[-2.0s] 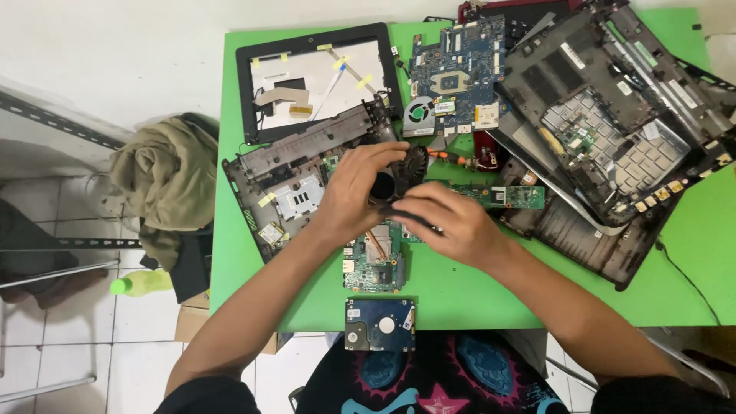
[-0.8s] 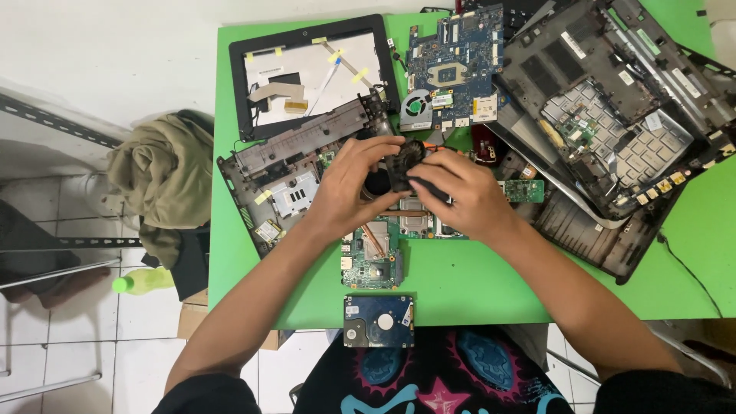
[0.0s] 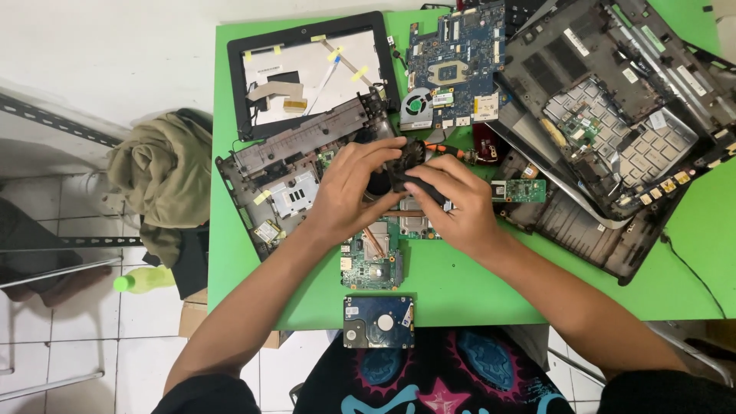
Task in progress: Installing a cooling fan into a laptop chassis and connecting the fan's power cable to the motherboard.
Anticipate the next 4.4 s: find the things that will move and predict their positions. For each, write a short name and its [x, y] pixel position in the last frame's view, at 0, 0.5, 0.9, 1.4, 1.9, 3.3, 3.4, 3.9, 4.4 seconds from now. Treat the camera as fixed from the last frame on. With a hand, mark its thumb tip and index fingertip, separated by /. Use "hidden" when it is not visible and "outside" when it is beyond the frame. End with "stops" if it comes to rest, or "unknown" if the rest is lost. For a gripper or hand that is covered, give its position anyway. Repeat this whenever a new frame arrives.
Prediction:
black laptop cooling fan: [408, 158] [407, 158] [408, 155] [407, 158] [411, 158] [426, 162] [405, 168] [389, 178] [383, 177]
black cleaning cloth: [425, 189] [429, 186] [446, 180] [442, 177] [430, 187] [443, 180] [433, 182] [423, 182] [422, 180]
left hand: [408, 185]/[402, 151] [407, 192]/[395, 146] [395, 169]/[388, 151] [395, 172]/[388, 154] [400, 175]/[393, 159] [396, 164]/[387, 154] [391, 165]/[389, 153] [396, 182]/[401, 172] [395, 178]/[383, 184]
right hand: [412, 180]/[405, 171] [417, 178]/[408, 171] [429, 167]/[422, 163] [430, 166]/[429, 159] [415, 177]/[414, 171] [454, 152]/[438, 147] [448, 159]/[431, 153] [429, 191]/[417, 166] [430, 172]/[424, 169]

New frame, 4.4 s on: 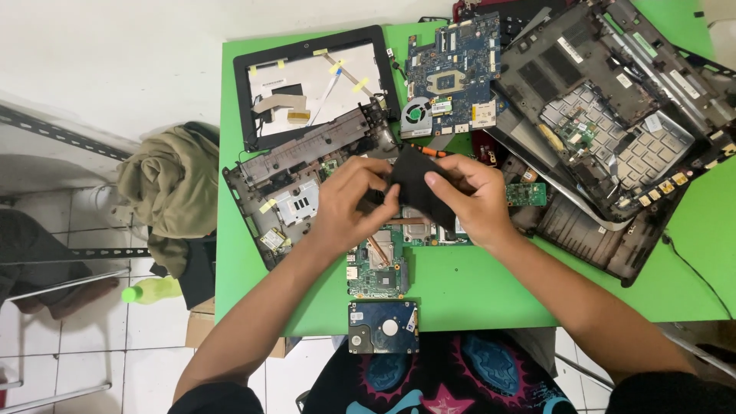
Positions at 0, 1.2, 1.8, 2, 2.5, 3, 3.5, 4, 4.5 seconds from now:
black cleaning cloth: [423, 186] [449, 173] [438, 178] [421, 192] [426, 204] [425, 201] [425, 212] [431, 196] [422, 189]
left hand: [397, 184]/[385, 191] [384, 168]/[380, 157] [396, 216]/[387, 161] [392, 211]/[390, 159] [393, 208]/[400, 158] [400, 204]/[404, 161] [392, 191]/[407, 166] [391, 187]/[404, 163] [396, 192]/[408, 169]
right hand: [431, 178]/[425, 175] [439, 165]/[432, 153] [421, 176]/[414, 174] [409, 196]/[405, 198] [416, 196]/[411, 194] [413, 192]/[408, 189] [413, 202]/[408, 199] [425, 187]/[418, 183] [425, 181]/[421, 178]

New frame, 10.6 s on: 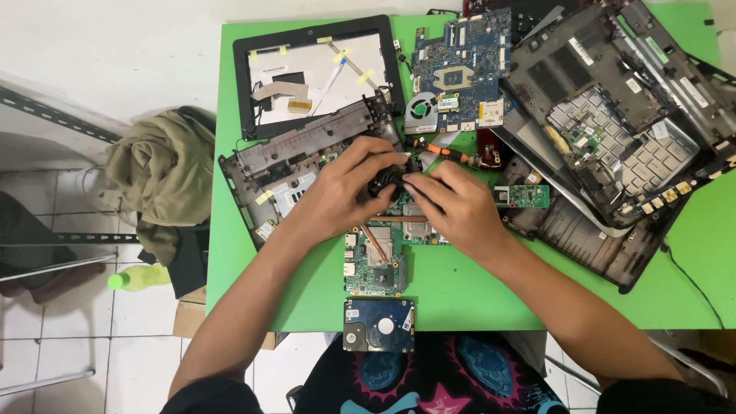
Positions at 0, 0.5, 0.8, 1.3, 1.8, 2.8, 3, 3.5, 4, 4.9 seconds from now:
black cleaning cloth: [424, 197] [436, 185] [429, 184] [429, 180] [421, 188] [446, 180] [455, 179] [458, 182] [451, 179] [435, 190]
left hand: [395, 185]/[405, 162] [393, 185]/[402, 161] [395, 184]/[404, 160] [394, 185]/[405, 160] [394, 185]/[405, 161] [382, 161]/[380, 139] [388, 163]/[387, 145] [381, 163]/[368, 169] [374, 181]/[383, 168] [370, 187]/[392, 160]
right hand: [414, 184]/[409, 178] [423, 174]/[422, 171] [412, 177]/[411, 171] [413, 176]/[409, 173] [408, 177]/[410, 173] [432, 166]/[429, 161] [438, 164]/[434, 155] [440, 163]/[427, 157] [433, 166]/[428, 158] [425, 190]/[419, 169]

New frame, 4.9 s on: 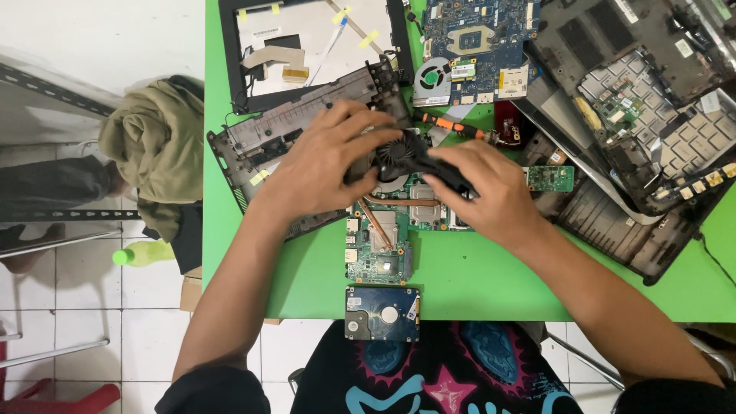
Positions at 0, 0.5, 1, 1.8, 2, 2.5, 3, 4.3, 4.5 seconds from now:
black cleaning cloth: [445, 174] [431, 193] [425, 195] [424, 187] [421, 188] [423, 190] [429, 188] [436, 181] [437, 180]
left hand: [373, 169]/[397, 139] [390, 188]/[397, 147] [390, 189]/[390, 154] [387, 191]/[393, 158] [390, 189]/[392, 158] [391, 191]/[393, 156] [392, 191]/[394, 156] [391, 192]/[382, 162] [394, 191]/[382, 163]
right hand: [434, 172]/[428, 150] [417, 186]/[411, 178] [412, 191]/[414, 178] [414, 191]/[401, 182] [410, 189]/[399, 181] [412, 195]/[404, 192] [412, 188]/[410, 181] [423, 174]/[414, 162] [421, 170]/[422, 160]

